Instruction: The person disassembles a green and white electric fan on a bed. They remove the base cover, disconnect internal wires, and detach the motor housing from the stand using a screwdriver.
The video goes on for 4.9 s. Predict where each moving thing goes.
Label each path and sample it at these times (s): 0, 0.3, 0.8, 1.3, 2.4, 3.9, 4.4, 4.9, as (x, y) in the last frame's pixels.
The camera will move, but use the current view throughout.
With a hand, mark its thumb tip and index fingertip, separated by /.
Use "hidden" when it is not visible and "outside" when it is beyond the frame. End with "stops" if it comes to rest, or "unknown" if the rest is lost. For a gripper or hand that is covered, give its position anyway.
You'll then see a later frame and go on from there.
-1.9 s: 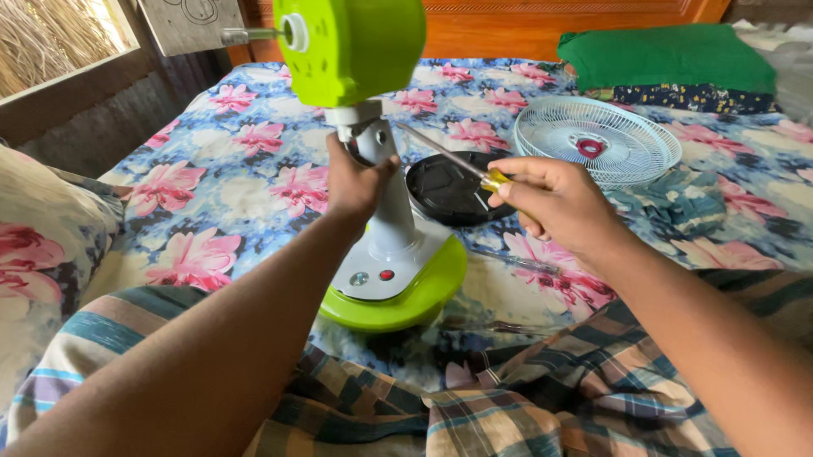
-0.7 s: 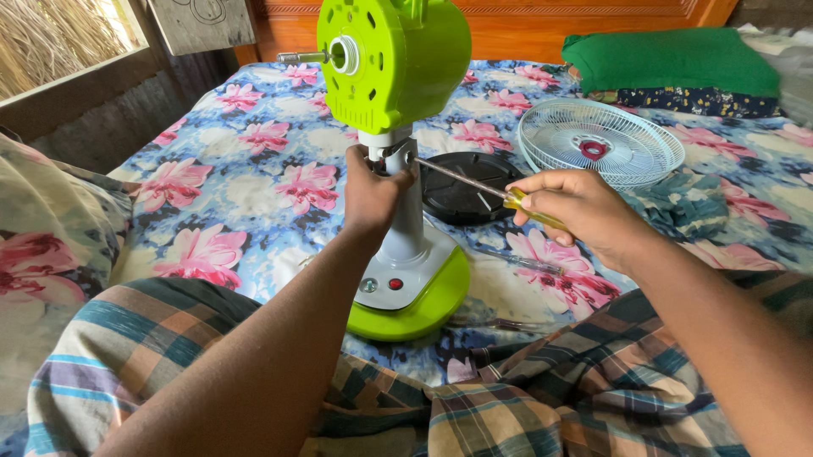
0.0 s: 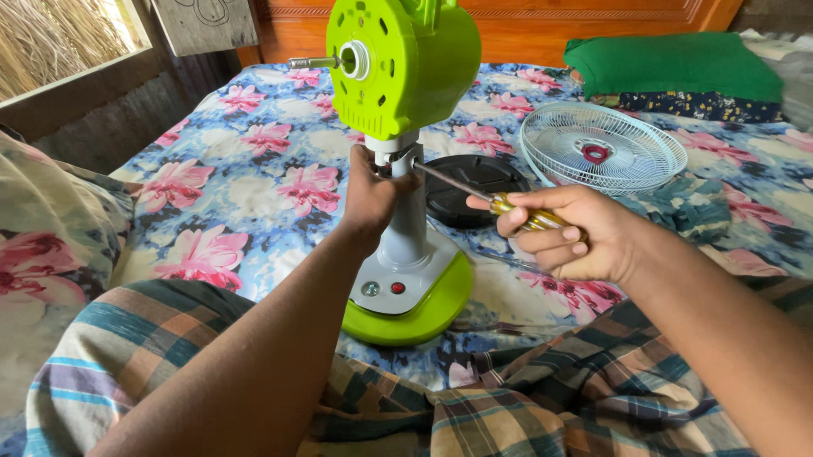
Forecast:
yellow-handled screwdriver: (494, 202) (496, 202) (507, 191) (507, 184) (503, 187) (501, 192) (498, 198) (499, 200)
right hand: (512, 199)/(471, 210) (512, 208)/(485, 196) (550, 172)/(517, 192) (538, 184)/(525, 181) (542, 186)/(524, 186) (528, 214)/(511, 197) (519, 224)/(509, 196) (522, 218)/(509, 193)

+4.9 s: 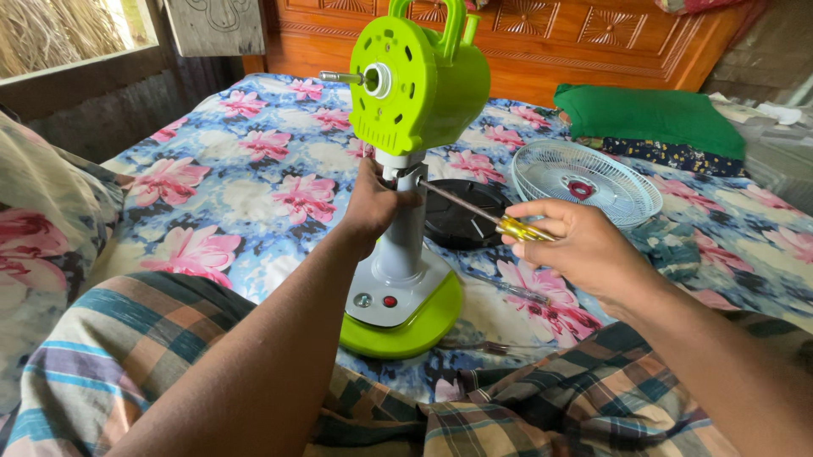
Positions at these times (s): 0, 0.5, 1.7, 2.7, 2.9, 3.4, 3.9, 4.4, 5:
yellow-handled screwdriver: (500, 222) (499, 212) (474, 210) (454, 196) (513, 236) (445, 191) (511, 249) (505, 242) (524, 294)
left hand: (419, 201)/(394, 168) (416, 199)/(391, 169) (416, 201)/(391, 170) (418, 199)/(393, 168) (419, 200)/(393, 169) (420, 200)/(394, 169) (418, 200)/(393, 171) (419, 198)/(395, 167) (465, 208)/(474, 235)
right hand: (521, 240)/(510, 217) (517, 223)/(516, 205) (490, 229)/(489, 218) (464, 205)/(478, 217) (464, 213)/(476, 213) (454, 200)/(470, 205) (452, 182)/(455, 202) (438, 200)/(435, 218) (471, 254)/(469, 268)

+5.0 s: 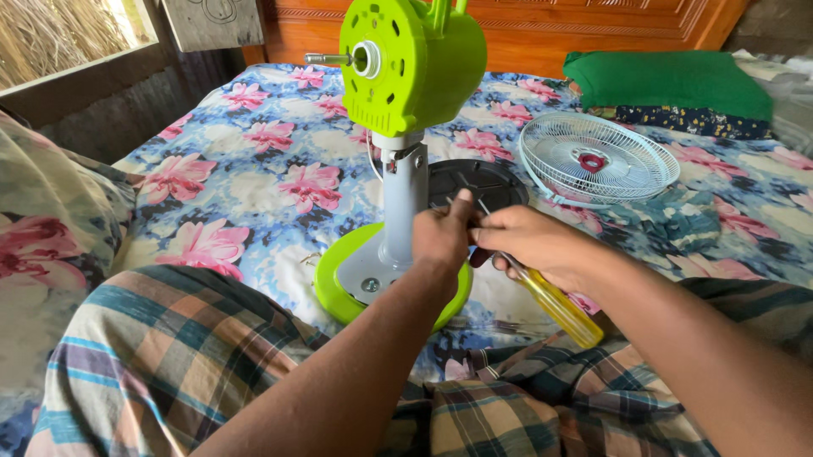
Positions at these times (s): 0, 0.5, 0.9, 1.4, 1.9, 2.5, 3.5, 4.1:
yellow-handled screwdriver: (530, 277) (516, 225) (505, 219) (508, 216) (511, 199) (507, 197) (514, 200) (512, 203)
left hand: (467, 193)/(477, 219) (438, 164)/(458, 183) (442, 161)/(455, 173) (438, 162)/(452, 176) (432, 161)/(449, 172) (431, 163)/(442, 166) (434, 167)/(447, 166) (436, 170)/(446, 170)
right hand: (474, 239)/(473, 253) (532, 231)/(531, 251) (528, 227)/(520, 250) (540, 214)/(536, 234) (539, 223)/(533, 199) (548, 217)/(533, 199) (556, 207)/(540, 199) (565, 200)/(543, 199)

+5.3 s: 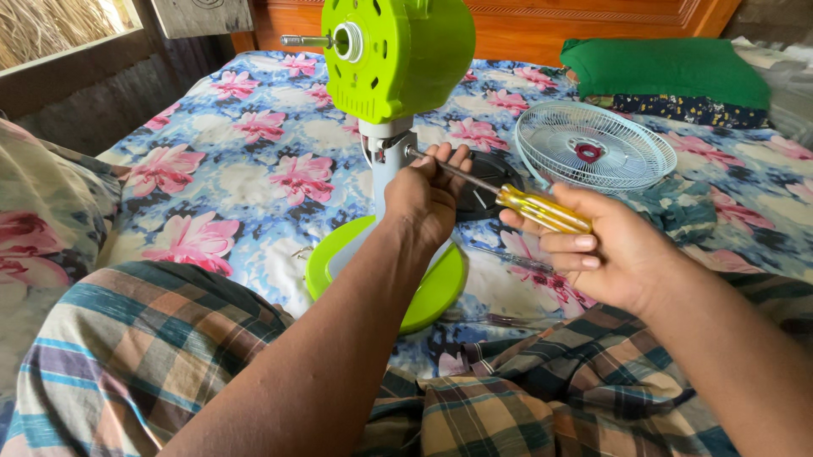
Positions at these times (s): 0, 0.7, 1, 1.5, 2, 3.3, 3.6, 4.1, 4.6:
yellow-handled screwdriver: (504, 196) (510, 193) (507, 198) (523, 189) (536, 181) (535, 180) (532, 181) (522, 188) (518, 192)
left hand: (426, 158)/(438, 148) (409, 153)/(425, 155) (408, 147)/(417, 146) (415, 151)/(428, 148) (421, 157)/(427, 153) (424, 152)/(435, 148) (425, 145)/(431, 150) (411, 155)/(429, 142) (411, 152)/(429, 143)
right hand: (553, 185)/(510, 198) (551, 205)/(534, 188) (536, 231)/(522, 193) (556, 220)/(542, 191) (566, 210)/(556, 183) (564, 207)/(554, 184) (562, 204)/(553, 184) (574, 193)/(552, 186) (569, 199)/(551, 198)

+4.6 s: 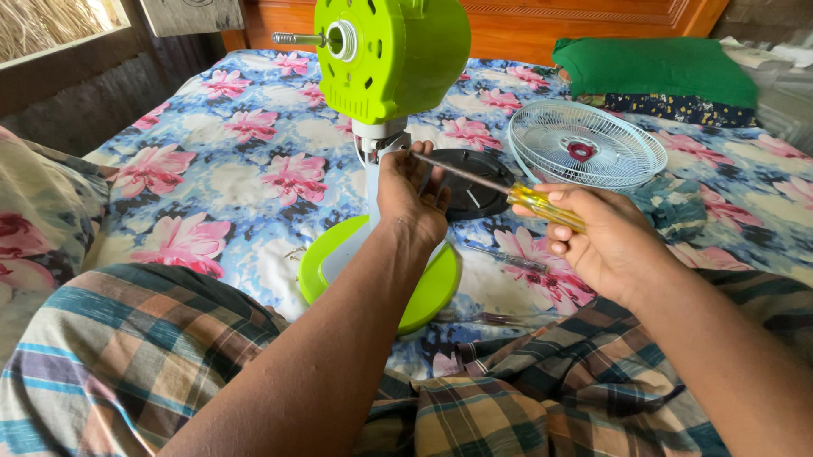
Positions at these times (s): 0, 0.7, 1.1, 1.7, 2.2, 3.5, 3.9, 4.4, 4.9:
yellow-handled screwdriver: (509, 192) (506, 196) (509, 179) (506, 188) (509, 187) (514, 177) (516, 176) (514, 184) (518, 186)
right hand: (561, 199)/(543, 198) (550, 198)/(525, 203) (575, 161)/(532, 178) (570, 173)/(528, 191) (565, 173)/(526, 183) (569, 189)/(558, 168) (568, 183)/(559, 162) (549, 206)/(543, 180) (561, 206)/(553, 183)

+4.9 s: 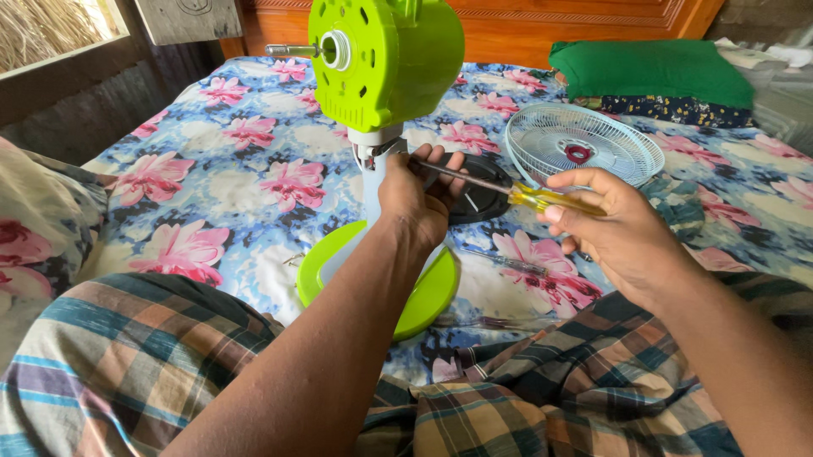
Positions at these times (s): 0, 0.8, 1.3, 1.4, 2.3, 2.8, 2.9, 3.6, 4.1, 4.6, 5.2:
yellow-handled screwdriver: (513, 193) (500, 215) (498, 213) (503, 206) (514, 191) (513, 194) (515, 193) (508, 196) (509, 195) (518, 201) (506, 216)
right hand: (556, 212)/(548, 189) (526, 222)/(513, 206) (532, 197)/(512, 205) (559, 178)/(525, 196) (583, 172)/(535, 194) (572, 189)/(550, 184) (567, 203)/(557, 179) (568, 193)/(547, 187) (553, 216)/(549, 184) (553, 220)/(547, 194) (540, 214)/(517, 226)

